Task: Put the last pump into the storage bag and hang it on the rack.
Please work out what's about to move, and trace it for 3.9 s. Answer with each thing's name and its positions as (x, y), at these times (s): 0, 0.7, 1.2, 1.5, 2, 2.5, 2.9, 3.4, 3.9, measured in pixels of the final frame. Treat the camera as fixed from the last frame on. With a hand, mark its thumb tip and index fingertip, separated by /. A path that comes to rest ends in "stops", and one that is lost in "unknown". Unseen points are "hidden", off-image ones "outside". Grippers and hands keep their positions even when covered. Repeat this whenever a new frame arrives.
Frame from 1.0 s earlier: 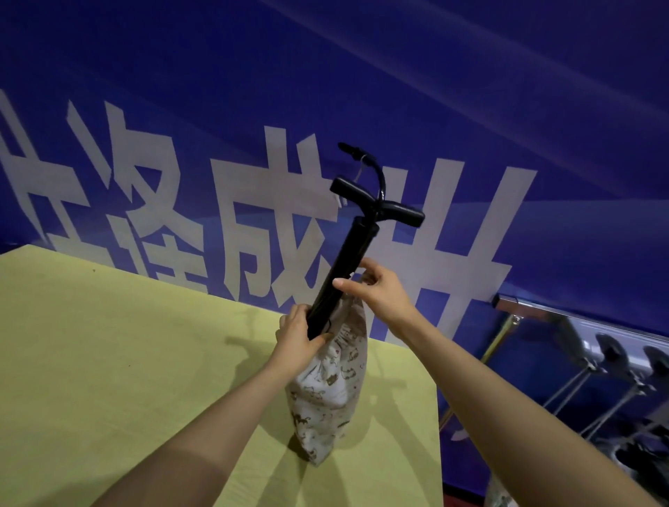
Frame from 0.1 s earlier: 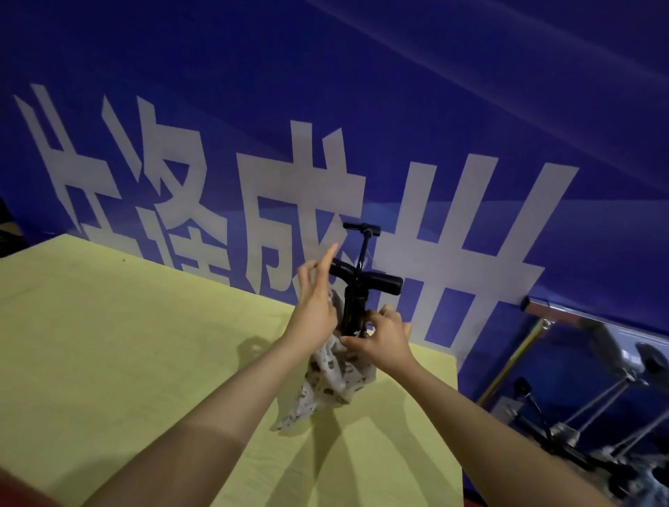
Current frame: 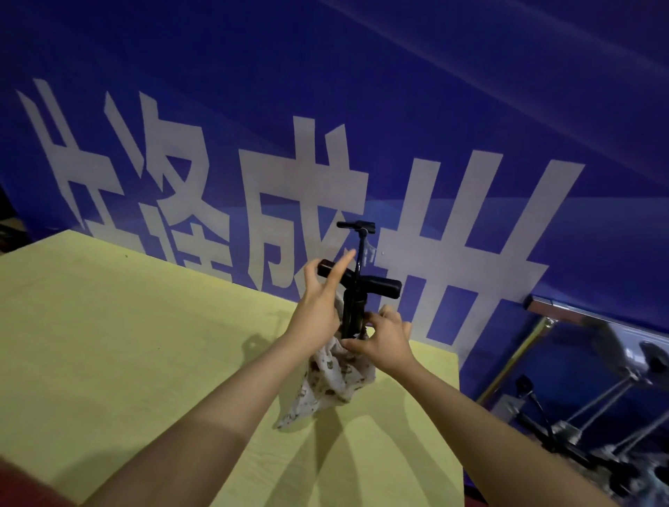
black hand pump: (355, 297) (358, 306) (366, 301) (394, 308) (505, 356) (536, 495) outside outside outside
white patterned drawstring bag: (332, 374) (341, 365) (371, 363) (412, 387) outside outside outside outside outside
left hand: (330, 304)/(352, 246) (328, 306)/(348, 284) (342, 290)/(357, 281) (380, 303)/(381, 273) (558, 354)/(504, 302) outside/(636, 477) outside outside outside
right hand: (340, 335)/(356, 325) (412, 265)/(412, 272) (399, 211)/(425, 231) (425, 208)/(436, 230) (571, 249)/(565, 278) outside outside outside outside

